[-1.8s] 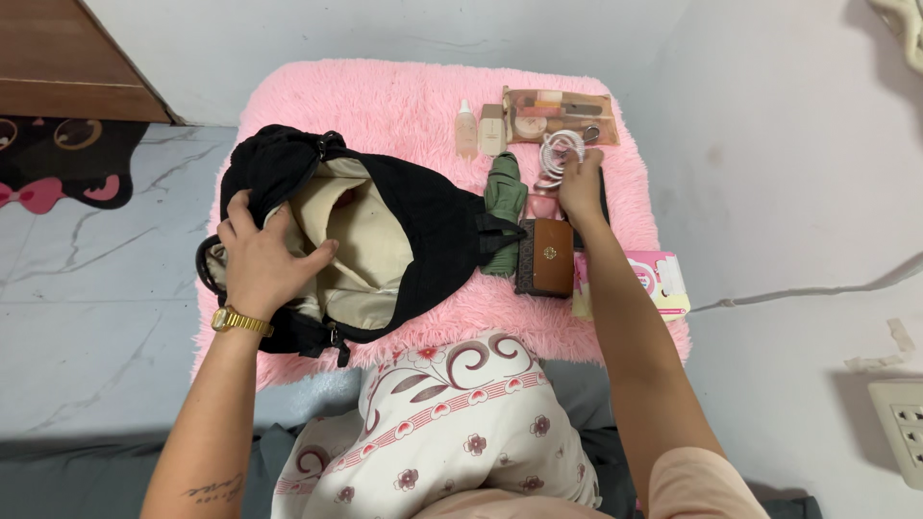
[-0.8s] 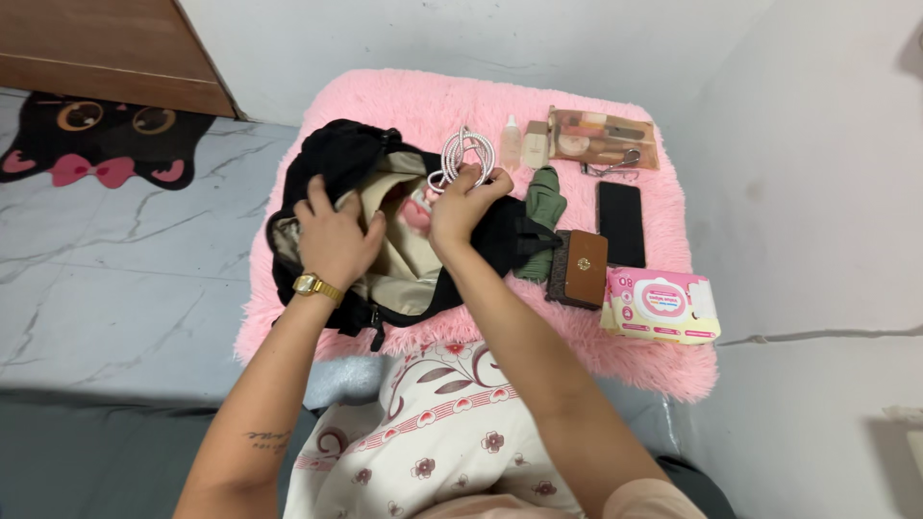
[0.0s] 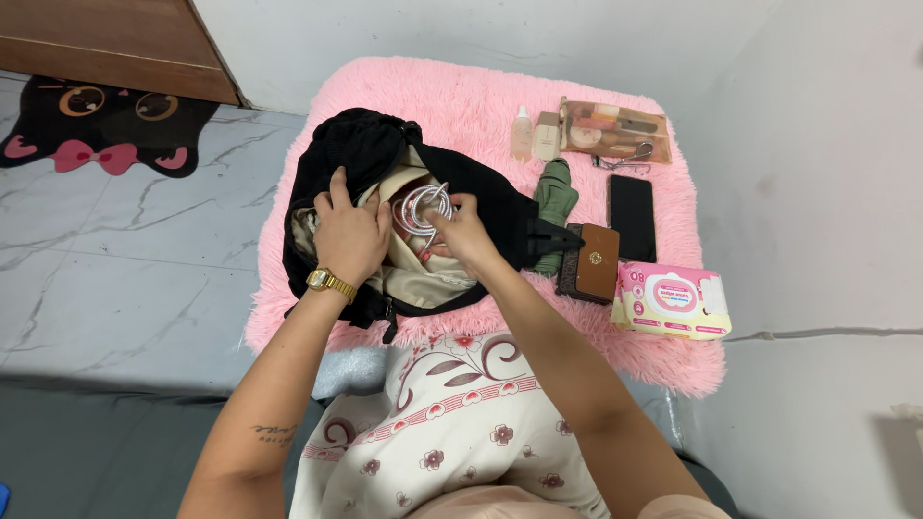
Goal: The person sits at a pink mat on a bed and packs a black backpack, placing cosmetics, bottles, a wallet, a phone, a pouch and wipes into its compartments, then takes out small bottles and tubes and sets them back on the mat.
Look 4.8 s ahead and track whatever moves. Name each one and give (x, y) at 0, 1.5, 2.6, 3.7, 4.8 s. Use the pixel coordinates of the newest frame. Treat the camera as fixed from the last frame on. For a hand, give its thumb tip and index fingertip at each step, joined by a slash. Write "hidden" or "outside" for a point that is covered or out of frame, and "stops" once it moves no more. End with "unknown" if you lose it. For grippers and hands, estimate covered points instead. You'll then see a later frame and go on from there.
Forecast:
left hand: (387, 207)/(378, 195) (387, 209)/(382, 184) (380, 209)/(373, 192) (397, 214)/(383, 189) (403, 253)/(378, 217)
right hand: (427, 212)/(447, 200) (376, 229)/(366, 205) (376, 224)/(373, 213) (383, 243)/(371, 211) (554, 263)/(611, 204)

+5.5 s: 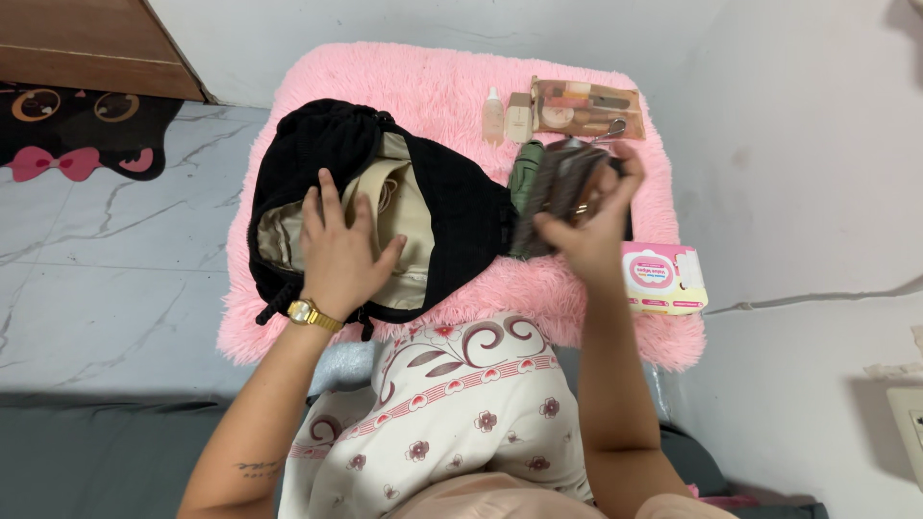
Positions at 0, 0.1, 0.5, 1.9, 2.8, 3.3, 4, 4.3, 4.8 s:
black backpack: (375, 216) (351, 217) stops
brown wallet: (565, 195) (518, 211) (444, 240) (453, 212) (462, 233) (421, 241) (453, 233) (462, 231) (448, 233)
left hand: (400, 244)/(362, 197) (432, 267)/(400, 192) (453, 290)/(433, 223) (410, 260)/(357, 207) (425, 254)/(404, 214) (384, 230)/(385, 197) (400, 221)/(375, 192) (465, 249)/(396, 192) (371, 275)/(372, 182)
right hand: (544, 220)/(616, 151) (494, 248)/(563, 165) (439, 295)/(470, 188) (469, 204)/(465, 178) (517, 213)/(493, 228) (453, 253)/(447, 226) (513, 235)/(493, 230) (514, 256)/(499, 242) (549, 233)/(515, 226)

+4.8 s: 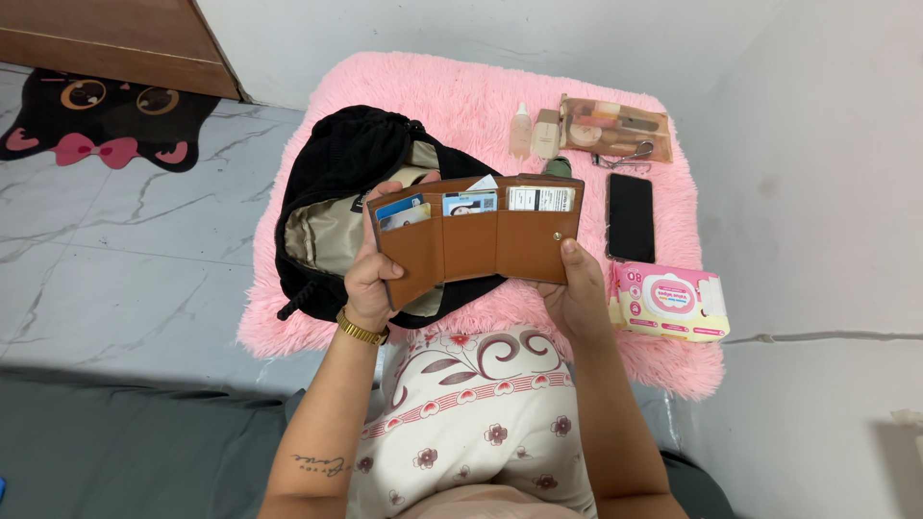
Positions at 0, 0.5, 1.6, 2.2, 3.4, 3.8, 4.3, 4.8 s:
black backpack: (375, 213) (375, 213) (385, 213) (384, 217) (393, 226) (396, 224) (363, 215) (362, 213)
brown wallet: (473, 238) (477, 225) (482, 190) (429, 244) hidden hidden hidden hidden
left hand: (393, 274)/(401, 181) (474, 238)/(446, 182) (434, 259)/(411, 234) (389, 277)/(394, 211) (435, 271)/(423, 238) (397, 237)/(387, 229) (244, 176)/(265, 152) (258, 175)/(279, 145)
right hand: (571, 243)/(537, 234) (499, 277)/(516, 229) (511, 221)/(500, 178) (454, 248)/(412, 228) (407, 228)/(408, 217) (384, 250)/(375, 216) (365, 261)/(356, 198) (342, 255)/(335, 226)

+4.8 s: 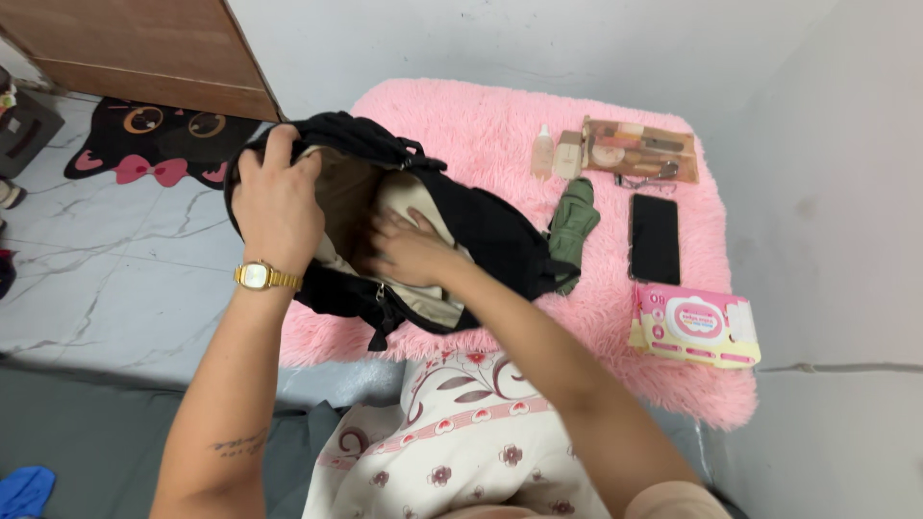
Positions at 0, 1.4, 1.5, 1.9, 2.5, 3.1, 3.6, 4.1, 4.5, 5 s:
black backpack: (392, 228) (394, 228) (397, 229) (406, 230) (413, 225) (408, 226) (409, 224) (393, 223) (420, 226) (418, 229)
green folded umbrella: (571, 231) (397, 182) (408, 186) (431, 177) (449, 174) (454, 182) stops
pink and yellow wipes pack: (694, 324) (694, 324) (694, 324) (694, 324) (694, 324) (694, 324) (685, 356) (565, 229) (394, 233) (375, 198)
left hand: (296, 192)/(317, 164) (308, 188)/(331, 160) (315, 190)/(337, 160) (338, 196)/(361, 170) (342, 209)/(372, 176) (338, 202)/(367, 168) (333, 202)/(359, 167) (324, 196)/(357, 165) (341, 213)/(377, 181) (352, 201)/(374, 173)
right hand: (372, 268)/(366, 240) (392, 200)/(379, 176) (385, 194)/(378, 181) (380, 185)/(377, 164) (401, 189)/(381, 178) (676, 318)/(679, 257) (681, 385)/(693, 322) (582, 235)/(595, 198) (382, 194)/(370, 184) (333, 203)/(351, 190)

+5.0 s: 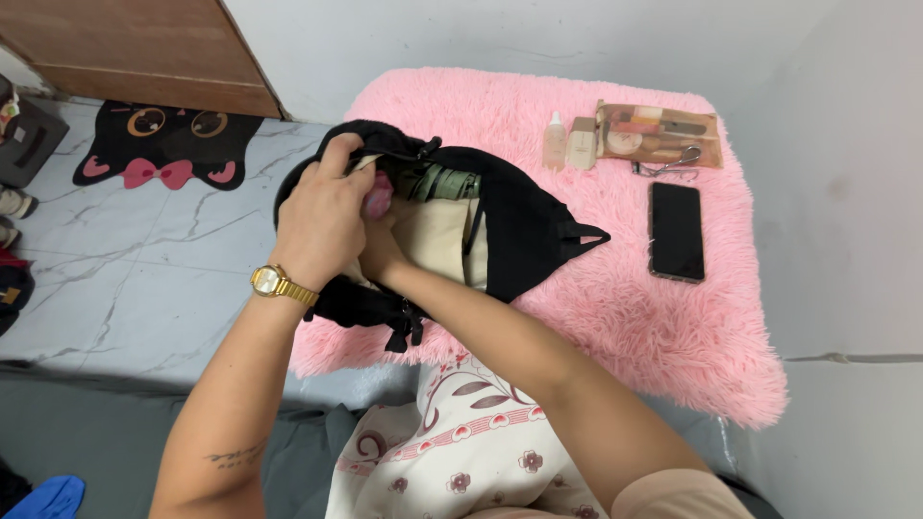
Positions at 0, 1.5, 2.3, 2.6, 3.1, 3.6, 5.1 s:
black backpack: (421, 228) (425, 227) (431, 226) (434, 228) (431, 238) (443, 220) (437, 225)
pink and yellow wipes pack: (376, 199) (384, 240) stops
black smartphone: (675, 231) (690, 180) hidden hidden hidden hidden hidden
left hand: (353, 203)/(373, 174) (346, 208)/(366, 168) (354, 210)/(378, 178) (355, 207)/(384, 171) (343, 215)/(377, 168) (353, 214)/(386, 170) (367, 299)/(390, 253)
right hand: (339, 205)/(357, 191) (670, 177)/(719, 153) (341, 189)/(351, 179) (351, 197)/(364, 175) (459, 201)/(455, 210) (541, 141)/(563, 119) (374, 300)/(364, 284)

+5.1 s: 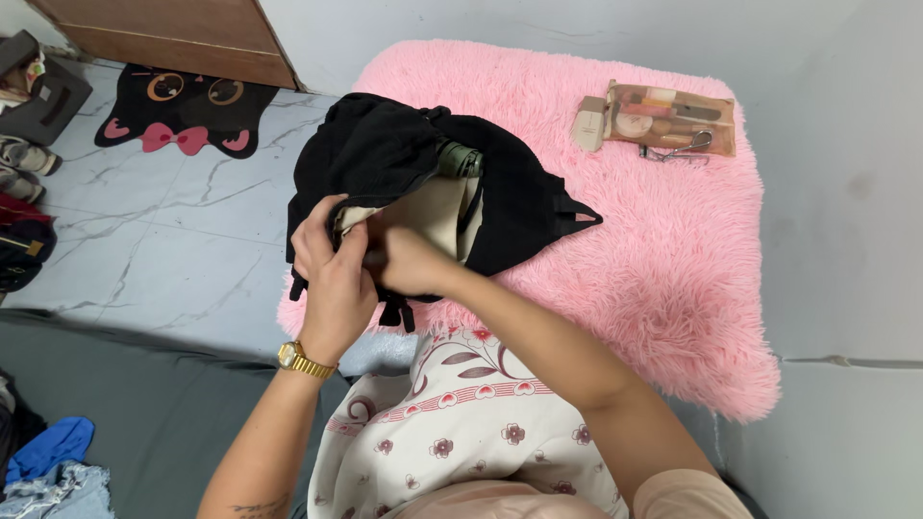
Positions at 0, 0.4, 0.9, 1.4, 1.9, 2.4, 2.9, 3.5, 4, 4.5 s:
black backpack: (421, 199) (421, 200) (399, 204) (408, 182) (406, 181) (417, 197) (399, 207) (409, 211) (409, 223) (414, 209)
beige cosmetic bottle: (588, 124) (588, 124) (588, 124) (609, 104) (582, 91) hidden hidden hidden hidden hidden
thin-framed eyeglasses: (674, 154) (674, 154) (674, 154) (674, 154) (674, 154) (674, 154) (674, 154) (674, 154) (666, 157) (687, 126)
left hand: (349, 269)/(372, 225) (356, 266)/(373, 225) (331, 268)/(315, 210) (326, 266)/(333, 248) (320, 258)/(324, 245) (344, 268)/(356, 242) (367, 286)/(381, 259) (439, 286)/(454, 249) (453, 288)/(460, 251) (438, 240)/(397, 205)
right hand: (361, 272)/(352, 256) (361, 266)/(349, 256) (497, 195)/(482, 198) (577, 121)/(587, 91) (587, 74)/(616, 53) (367, 239)/(360, 212) (350, 255)/(340, 240) (554, 195)/(537, 190) (663, 174)/(660, 158) (681, 113)/(683, 111)

